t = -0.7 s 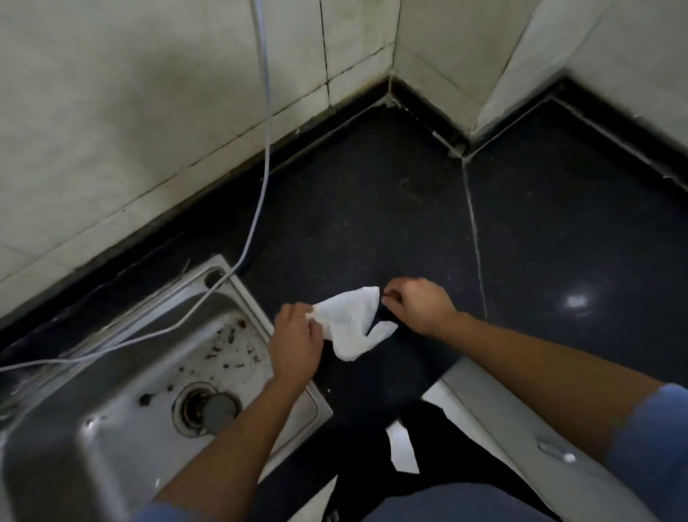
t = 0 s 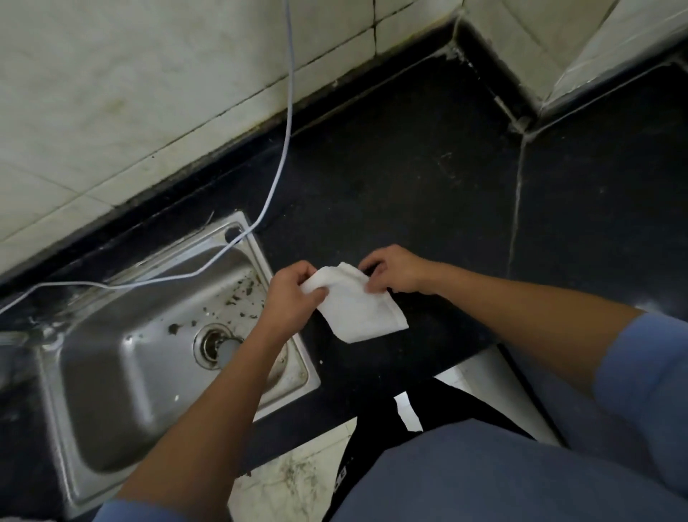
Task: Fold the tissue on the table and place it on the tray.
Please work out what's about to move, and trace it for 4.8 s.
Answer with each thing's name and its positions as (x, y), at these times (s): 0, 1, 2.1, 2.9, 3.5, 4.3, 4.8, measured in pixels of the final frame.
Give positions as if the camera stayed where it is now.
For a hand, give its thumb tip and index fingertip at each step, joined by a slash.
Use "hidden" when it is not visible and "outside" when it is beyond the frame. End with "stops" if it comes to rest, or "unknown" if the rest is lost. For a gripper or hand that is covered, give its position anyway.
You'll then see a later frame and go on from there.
white tissue: (355, 303) (360, 256) (362, 289) (358, 278) (366, 290) (359, 270) (361, 275)
left hand: (322, 291)/(320, 287) (294, 225)/(277, 227) (340, 319)/(334, 295) (371, 348)/(357, 330) (325, 332)/(331, 324) (329, 293)/(327, 294) (316, 319)/(316, 306)
right hand: (365, 290)/(359, 270) (409, 237)/(424, 219) (384, 244)/(385, 230) (427, 323)/(426, 311) (433, 303)/(429, 300) (379, 283)/(379, 281) (411, 264)/(427, 247)

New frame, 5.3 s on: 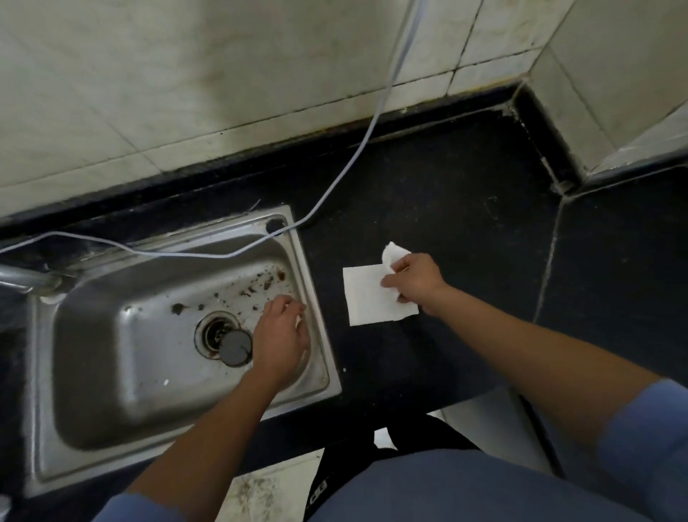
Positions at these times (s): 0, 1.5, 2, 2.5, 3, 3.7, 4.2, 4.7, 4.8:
white tissue: (378, 288) (374, 297) (479, 336) outside hidden hidden hidden hidden hidden
left hand: (301, 322)/(301, 310) (293, 355)/(290, 332) (346, 295)/(348, 277) outside outside unknown
right hand: (382, 282)/(389, 274) (366, 289)/(366, 280) (463, 314)/(485, 312) outside unknown

